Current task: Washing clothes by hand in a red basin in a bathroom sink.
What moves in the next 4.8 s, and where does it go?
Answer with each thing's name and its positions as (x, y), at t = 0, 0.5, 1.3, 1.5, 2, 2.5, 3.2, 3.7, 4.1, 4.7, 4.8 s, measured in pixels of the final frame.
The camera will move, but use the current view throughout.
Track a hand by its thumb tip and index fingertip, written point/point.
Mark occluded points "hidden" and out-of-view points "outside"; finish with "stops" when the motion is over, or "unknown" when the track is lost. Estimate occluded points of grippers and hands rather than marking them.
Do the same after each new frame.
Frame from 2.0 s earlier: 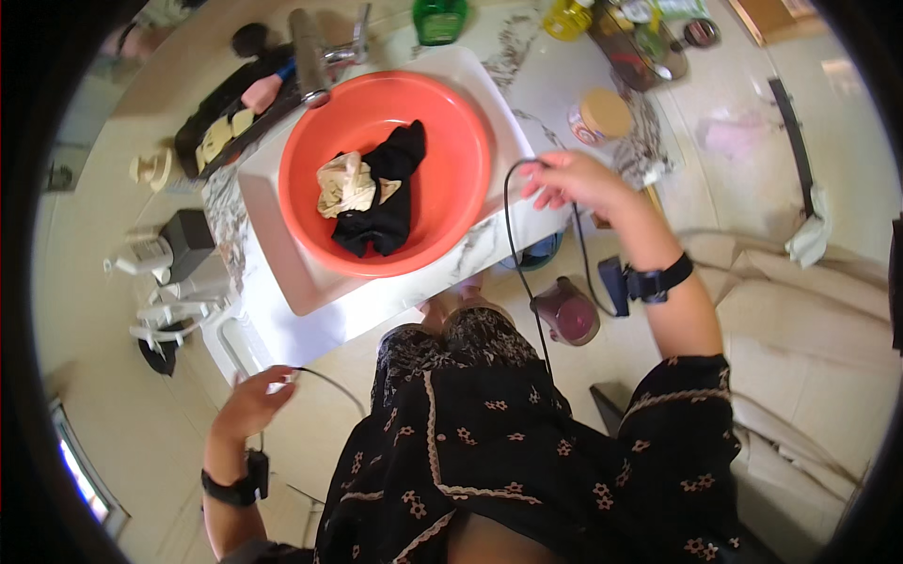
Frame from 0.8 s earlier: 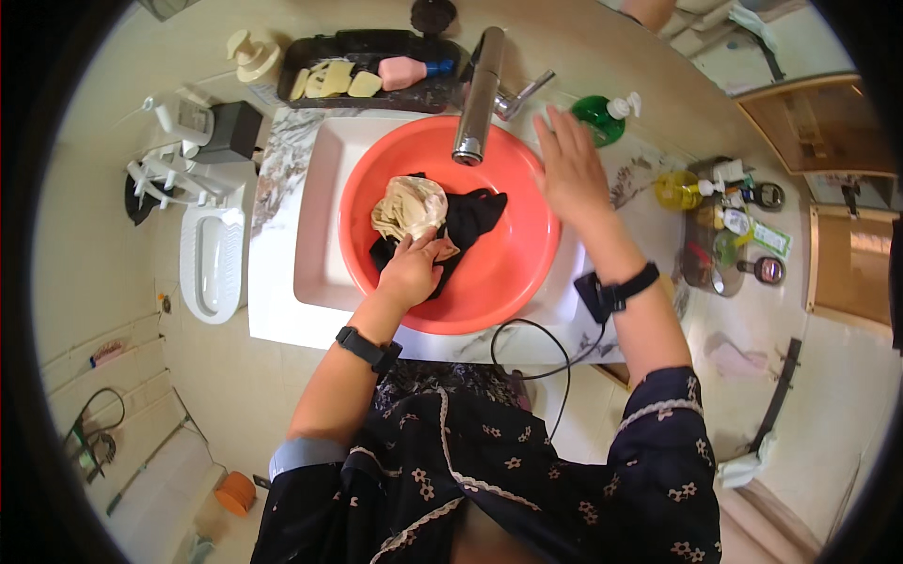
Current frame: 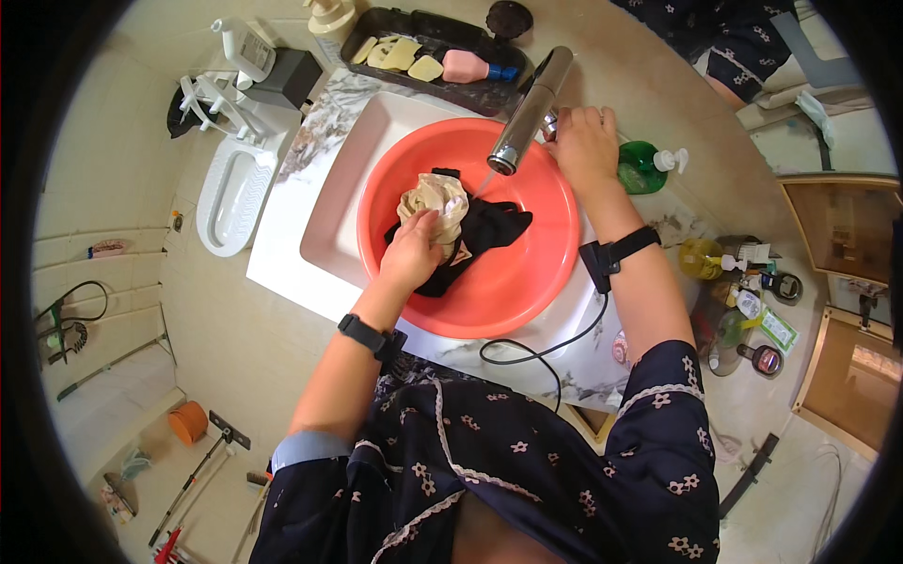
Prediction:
cream underwear: (436, 206) (421, 183) (468, 201) (474, 176) (484, 190) (494, 204) hidden hidden hidden (489, 195) (489, 186)
black garment: (473, 237) (449, 253) (474, 260) stops
chrome faucet lever: (557, 124) (584, 125) stops
left hand: (435, 242)/(433, 213) (399, 174)/(411, 165) (445, 169)/(478, 169) (448, 173)/(472, 165) (476, 175)/(502, 172) (485, 175)/(508, 169) (461, 168)/(483, 166) (484, 182)/(510, 177) (467, 174)/(488, 169) (483, 157)/(499, 152) (487, 159)/(502, 150)
right hand: (557, 129)/(563, 118) (478, 258)/(476, 227) (475, 170)/(473, 160) (452, 196)/(452, 169) (472, 174)/(469, 157) (479, 166)/(475, 145) (458, 189)/(456, 160) (472, 180)/(476, 153) (468, 191)/(467, 160) (605, 277)/(598, 259) (628, 313)/(620, 293)

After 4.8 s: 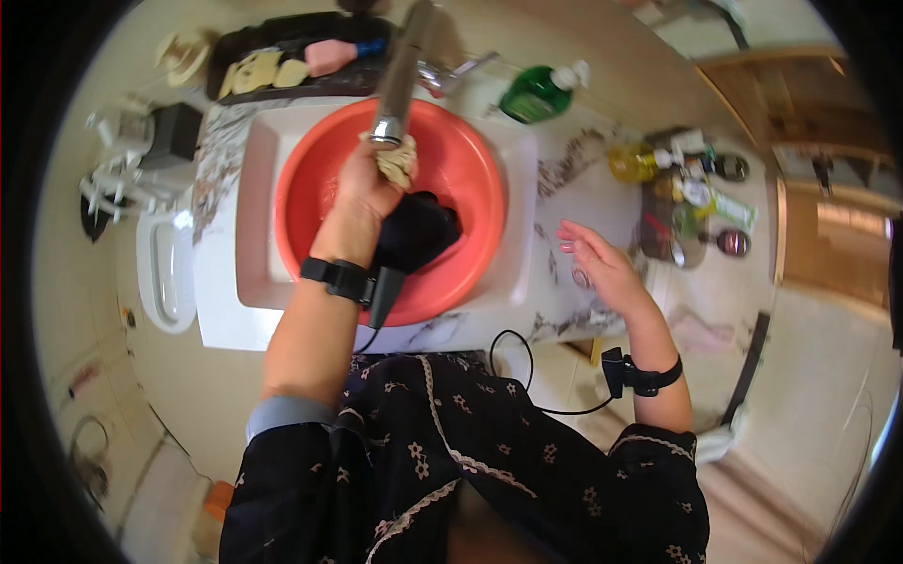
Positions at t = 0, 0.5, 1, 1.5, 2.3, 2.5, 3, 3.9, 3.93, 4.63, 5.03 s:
cream underwear: (397, 161) (389, 158) (375, 182) (392, 209) (418, 199) (428, 193) (419, 202) (394, 198) (394, 198) (410, 204) (403, 244)
left hand: (384, 137)/(396, 122) (377, 129)/(394, 125) (365, 157)/(384, 150) (374, 171)/(391, 167) (376, 214)/(382, 204) (392, 207)/(386, 184) (383, 200)/(391, 200) (371, 192)/(367, 190) (372, 196)/(369, 193) (383, 188)/(375, 193) (393, 192)/(408, 205)
right hand: (576, 240)/(562, 223) (564, 259)/(552, 234) (362, 147)/(372, 118) (370, 165)/(376, 159) (466, 133)/(453, 143) (446, 136)/(435, 152) (460, 123)/(464, 133) (415, 157)/(407, 158) (416, 156)/(407, 157) (405, 157)/(407, 158) (475, 114)/(470, 121)

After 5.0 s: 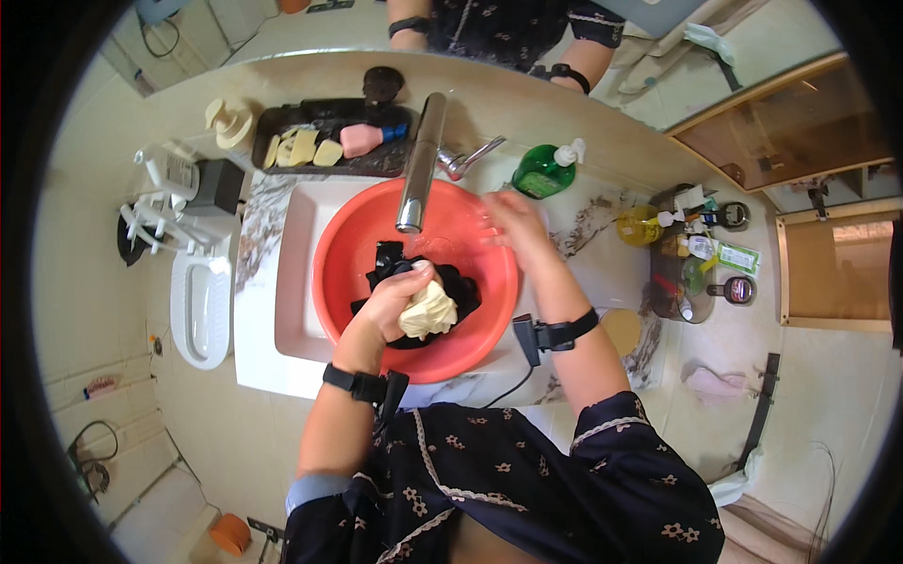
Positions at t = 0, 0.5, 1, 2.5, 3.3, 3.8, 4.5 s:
cream underwear: (427, 309) (418, 290) (421, 285) (430, 323) (422, 293) (414, 286) (434, 297)
left hand: (419, 263)/(433, 274) (400, 251)/(421, 257) (400, 249)/(417, 254) (413, 264)/(430, 268) (386, 258)/(427, 268) (390, 286)/(411, 275) (405, 261)/(431, 268)
right hand: (490, 193)/(487, 198) (575, 139)/(563, 157) (583, 140)/(570, 163) (396, 269)/(413, 274) (437, 225)/(430, 243) (390, 278)/(402, 288) (419, 245)/(432, 257)

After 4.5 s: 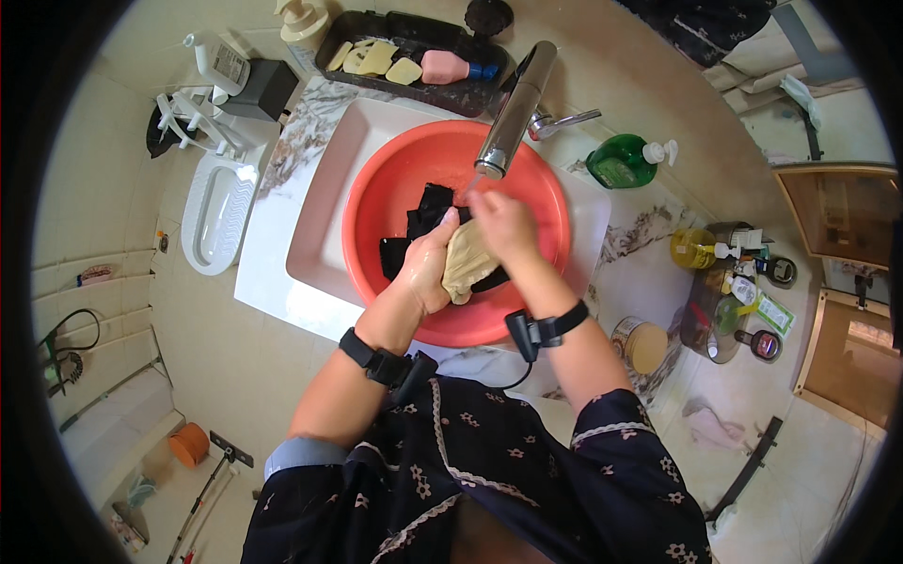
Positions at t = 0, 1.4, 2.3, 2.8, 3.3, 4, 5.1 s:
cream underwear: (467, 258) hidden (458, 256) (441, 228) (450, 232) (462, 237) (458, 233)
left hand: (445, 211)/(471, 226) (452, 212)/(468, 230) (428, 204)/(468, 227) (423, 214)/(446, 224) (429, 222)/(453, 236) (411, 215)/(416, 221) (444, 222)/(449, 217)
right hand: (466, 197)/(475, 215) (448, 209)/(460, 213) (462, 207)/(471, 217) (410, 228)/(427, 236) (393, 238)/(417, 247) (529, 199)/(527, 205) (475, 209)/(466, 205)

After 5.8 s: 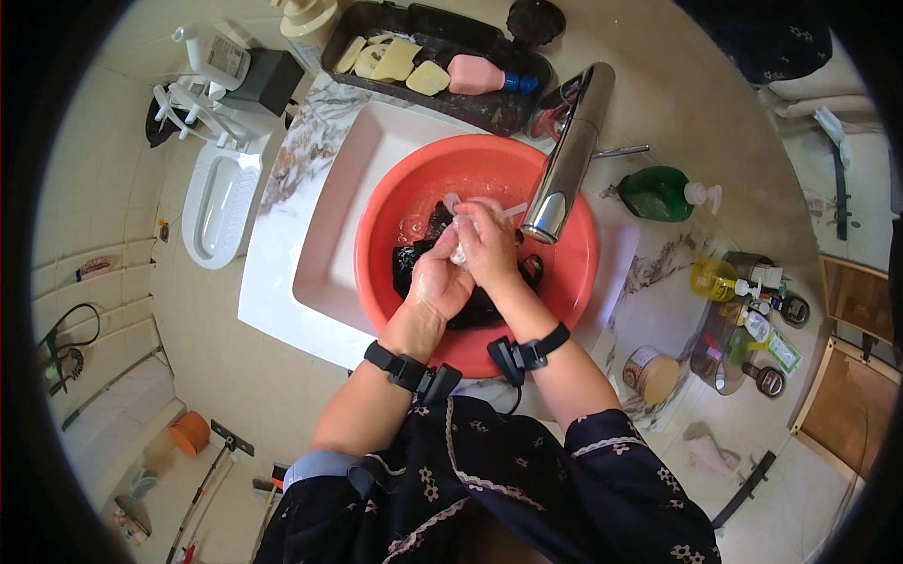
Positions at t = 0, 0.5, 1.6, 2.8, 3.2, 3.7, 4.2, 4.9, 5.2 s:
cream underwear: (460, 248) hidden (442, 266) (445, 273) (465, 275) (490, 277) (514, 278) (482, 240) (484, 240)
left hand: (448, 226)/(468, 213) (423, 243)/(453, 224) (438, 256)/(473, 240) (431, 248)/(450, 239) (465, 264)/(480, 250) (489, 278)/(495, 276) (514, 277)/(514, 284) (442, 255)/(447, 246) (444, 243)/(456, 241)
right hand: (455, 223)/(458, 212) (418, 280)/(411, 251) (428, 272)/(430, 230) (455, 263)/(453, 247) (452, 244)/(465, 253) (477, 257)/(464, 251) (525, 224)/(509, 245) (493, 234)/(502, 208) (475, 236)/(483, 213)

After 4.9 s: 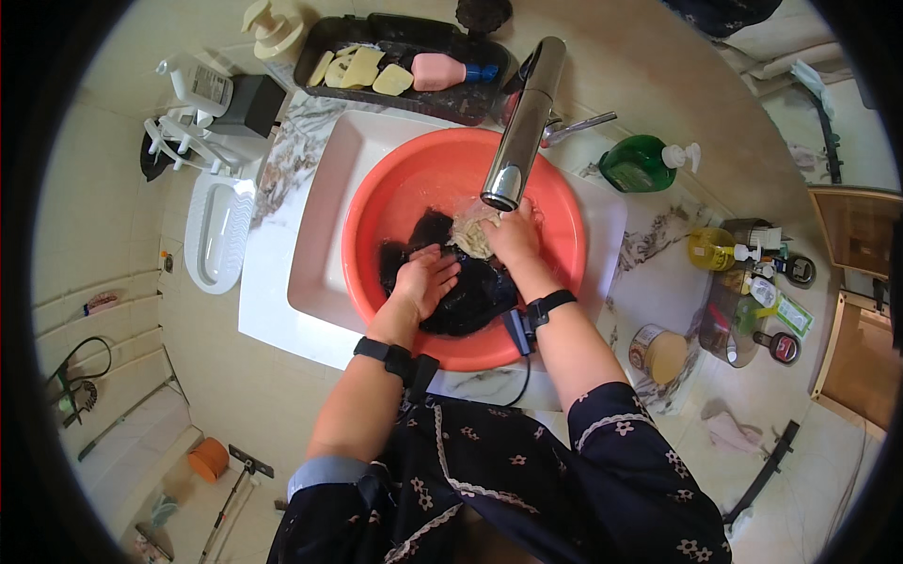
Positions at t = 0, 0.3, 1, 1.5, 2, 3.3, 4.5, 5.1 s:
cream underwear: (474, 233) (476, 233) (453, 259) (482, 258) (484, 251) (435, 267) hidden (468, 288)
left hand: (435, 250)/(440, 242) (434, 237)/(447, 236) (437, 228)/(459, 222) (467, 228)/(491, 219) (453, 219)/(490, 208) (438, 242)/(463, 228) (443, 253)/(469, 233) (459, 244)/(487, 228)
right hand: (484, 226)/(491, 200) (467, 230)/(473, 207) (618, 127)/(599, 131) (688, 144)/(672, 160) (677, 173)/(647, 192) (440, 266)/(446, 230) (450, 264)/(446, 228) (454, 298)/(470, 288)

